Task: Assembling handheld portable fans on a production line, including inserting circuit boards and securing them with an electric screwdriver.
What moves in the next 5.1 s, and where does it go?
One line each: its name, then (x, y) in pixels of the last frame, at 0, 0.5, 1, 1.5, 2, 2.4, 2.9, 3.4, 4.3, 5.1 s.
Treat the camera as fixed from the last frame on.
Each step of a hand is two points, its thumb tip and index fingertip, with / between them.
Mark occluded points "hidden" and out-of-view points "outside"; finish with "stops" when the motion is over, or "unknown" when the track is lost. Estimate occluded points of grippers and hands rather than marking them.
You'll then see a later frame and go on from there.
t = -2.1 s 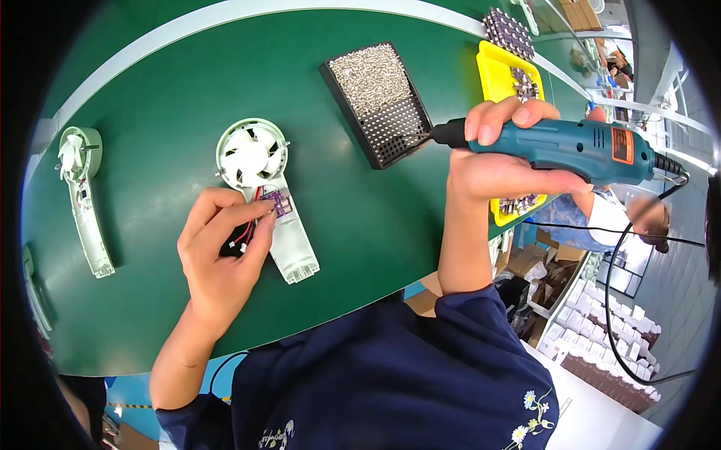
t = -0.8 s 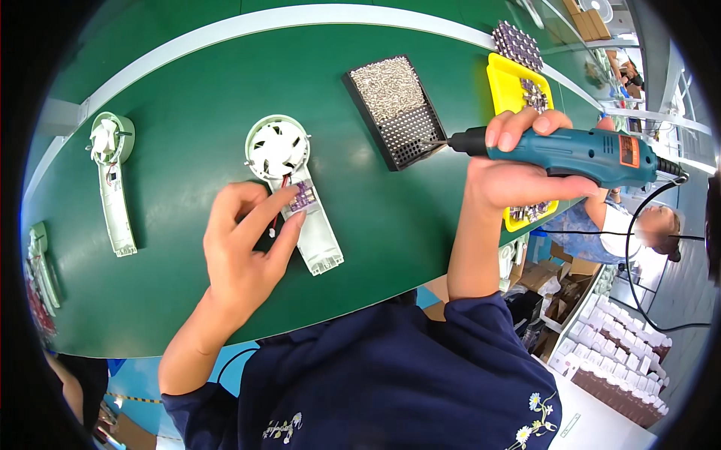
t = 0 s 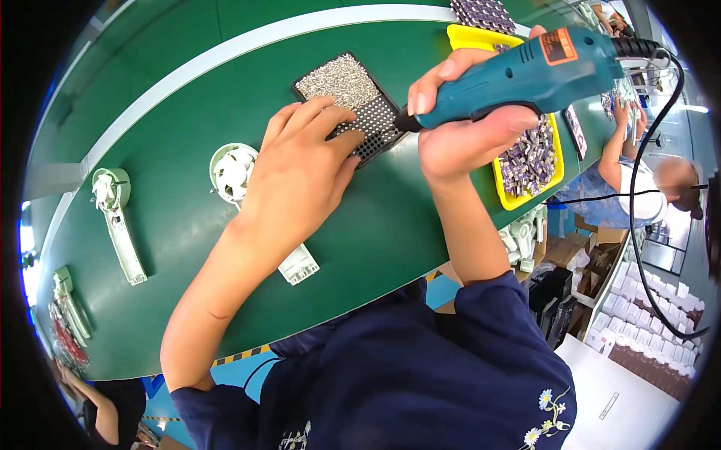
teal electric screwdriver: (513, 81) (519, 90) (455, 109) (474, 93) (403, 111) stops
mint green handheld fan body: (243, 191) (243, 191) (243, 191) (243, 191) (259, 212) (256, 207) (257, 209) (256, 210) (273, 204) (281, 201)
left hand: (348, 161)/(358, 135) (385, 149)/(376, 129) (407, 142)/(416, 122) (362, 194)/(372, 151) (273, 247)/(244, 208) (271, 230)/(256, 209) (265, 231)/(257, 218) (265, 230)/(254, 219) (273, 227)/(263, 208) (281, 228)/(266, 203)
right hand: (549, 134)/(533, 32) (516, 90)/(509, 62) (555, 77)/(515, 76) (467, 79)/(474, 62) (356, 181)/(342, 150) (282, 218)/(263, 209) (290, 219)/(276, 212) (281, 219)/(267, 211) (309, 184)/(298, 175) (311, 187)/(292, 187)

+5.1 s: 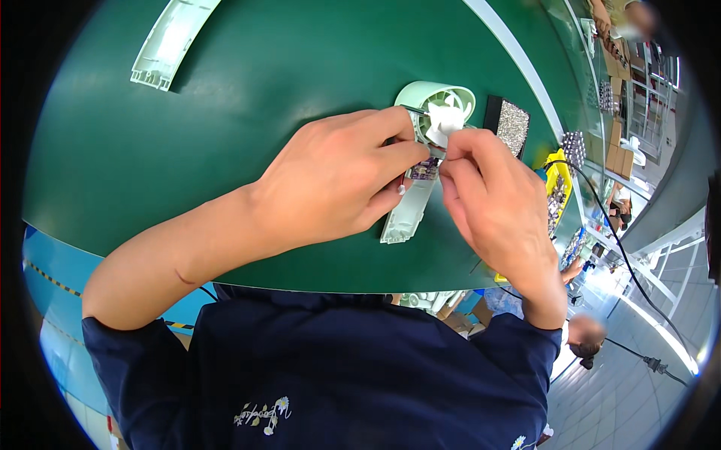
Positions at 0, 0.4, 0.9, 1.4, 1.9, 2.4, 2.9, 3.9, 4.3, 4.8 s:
mint green handheld fan body: (422, 163) (425, 165) (422, 164) (419, 162) (422, 161) (420, 164) (421, 162) (414, 170) (425, 168) (500, 80)
left hand: (393, 181)/(420, 156) (393, 178)/(415, 156) (394, 178)/(415, 155) (391, 172)/(427, 132) (394, 177)/(421, 143) (404, 166)/(408, 155) (397, 181)/(417, 156) (406, 158)/(426, 100) (412, 179)/(440, 110) (414, 105)/(402, 69)
right hand: (452, 177)/(455, 169) (452, 173)/(447, 160) (448, 190)/(425, 177) (422, 184)/(414, 175) (442, 156)/(437, 143) (437, 162)/(432, 150) (443, 172)/(445, 163) (457, 176)/(443, 155) (456, 191)/(445, 166) (522, 97)/(520, 87)

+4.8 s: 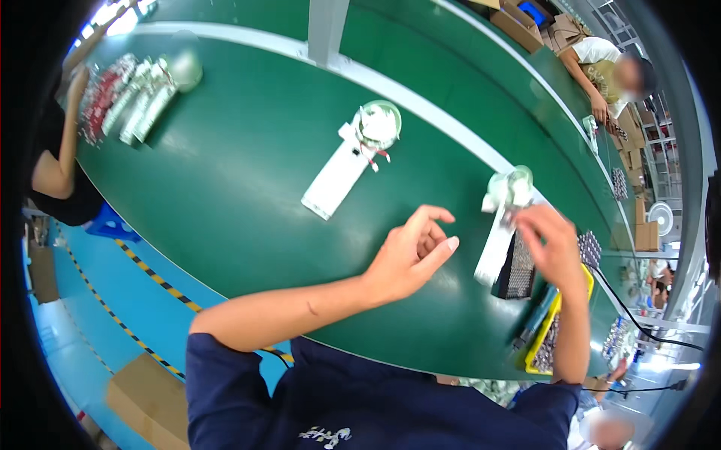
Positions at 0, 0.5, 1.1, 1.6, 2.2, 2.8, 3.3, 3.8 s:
mint green handheld fan body: (504, 219) (499, 102) (573, 178) stops
mint green handheld fan body: (354, 155) (354, 155) (340, 153) (406, 232) (402, 244) (430, 253) stops
small purple circuit board: hidden hidden hidden hidden (573, 290) (458, 270) (437, 254) (443, 256)
left hand: (454, 244)/(447, 221) (450, 258)/(451, 246) (341, 163)/(353, 155) (400, 218)/(401, 221) (396, 236)/(390, 240) (420, 240)/(419, 243) (424, 233)/(421, 236) (426, 235)/(422, 235)
right hand: (522, 225)/(519, 219) (517, 106)/(518, 89) (541, 320)/(543, 313) (575, 297)/(580, 290) (572, 291)/(574, 288) (457, 285)/(457, 255) (436, 267)/(443, 245) (440, 268)/(448, 243)

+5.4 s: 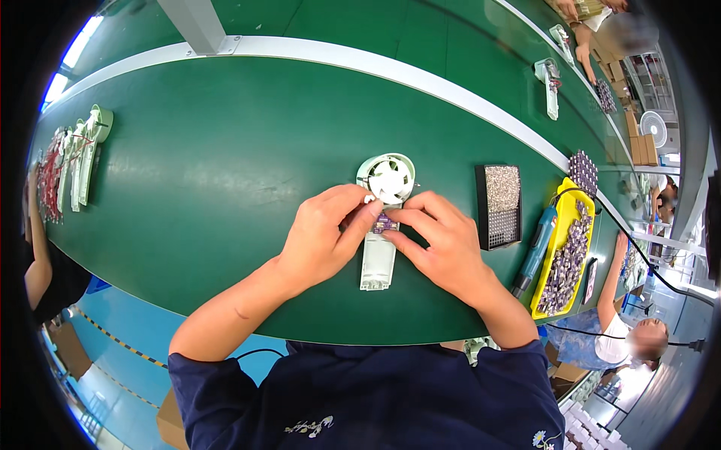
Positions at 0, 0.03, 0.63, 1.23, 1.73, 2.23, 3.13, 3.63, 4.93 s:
teal electric screwdriver: (537, 245) (537, 245) (536, 245) (509, 233) (526, 239) (597, 234) (607, 279) (592, 272) (555, 303)
mint green handheld fan body: (384, 219) (384, 220) (371, 217) (344, 208) (355, 211) (350, 215) (348, 212) (348, 217) (383, 217)
small purple circuit board: (386, 224) (386, 224) (374, 222) (344, 209) (356, 214) (352, 217) (349, 216) (350, 224) (387, 221)
left hand: (373, 208)/(370, 203) (374, 213)/(371, 206) (361, 228)/(366, 219) (331, 207)/(333, 204) (342, 217)/(344, 212) (340, 220)/(342, 214) (333, 220)/(336, 217) (336, 228)/(340, 221) (371, 230)/(378, 218)
right hand: (392, 235)/(394, 216) (391, 235)/(394, 216) (532, 245)/(545, 242) (515, 236)/(517, 234) (531, 245)/(521, 237) (602, 240)/(595, 220) (609, 300)/(616, 251) (589, 304)/(589, 244) (541, 374)/(621, 274)

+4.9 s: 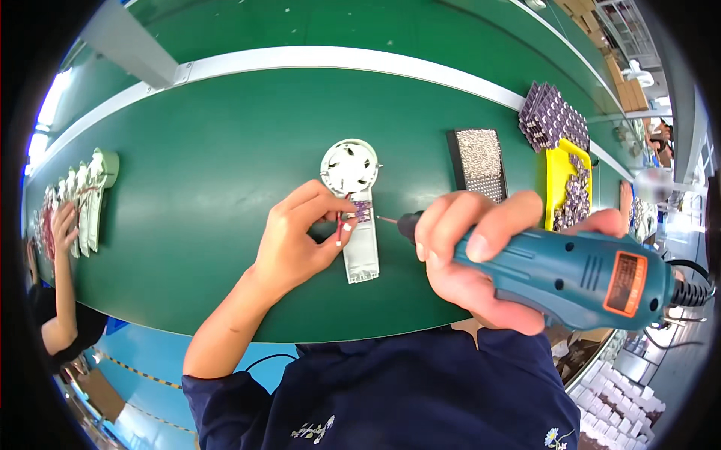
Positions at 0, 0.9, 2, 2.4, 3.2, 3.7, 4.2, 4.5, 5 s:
teal electric screwdriver: (552, 273) (530, 257) (496, 262) stops
mint green handheld fan body: (356, 207) (359, 209) (358, 206) (359, 206) (360, 209) (360, 212) (368, 210) (372, 204) (376, 200)
small purple circuit board: (360, 210) hidden (362, 209) (363, 209) (365, 211) (362, 215) (368, 212) (375, 207) hidden
left hand: (347, 222)/(351, 209) (355, 230)/(360, 213) (347, 220)/(355, 196) (347, 216)/(353, 200) (344, 218)/(346, 204) (357, 224)/(365, 205) (366, 221)/(369, 198) (372, 219)/(367, 186) (371, 206)/(367, 169)
right hand: (542, 359)/(625, 228) (483, 310)/(462, 231) (465, 229)/(475, 205) (367, 219)/(368, 205) (382, 196)/(376, 181) (383, 211)/(384, 200) (394, 213)/(394, 206) (397, 216)/(392, 204) (405, 208)/(394, 190)

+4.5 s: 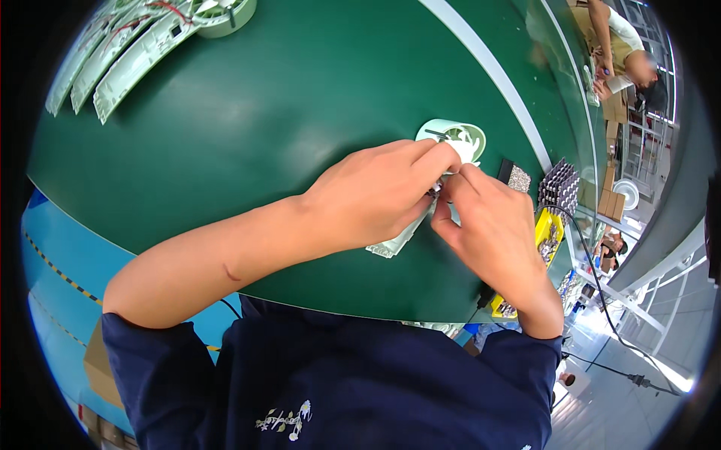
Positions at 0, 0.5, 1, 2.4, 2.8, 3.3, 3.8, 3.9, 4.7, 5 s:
left hand: (425, 199)/(449, 169) (436, 188)/(459, 155) (438, 181)/(460, 151) (431, 177)/(464, 143) (437, 180)/(463, 153) (428, 192)/(467, 136) (425, 192)/(463, 143) (425, 193)/(463, 143) (422, 189)/(420, 183) (417, 197)/(431, 177)
right hand: (446, 207)/(452, 195) (459, 205)/(460, 185) (463, 202)/(461, 180) (466, 191)/(461, 178) (475, 200)/(465, 181) (437, 191)/(435, 176) (446, 186)/(440, 168) (449, 189)/(445, 172) (447, 193)/(451, 184) (452, 198)/(459, 189)

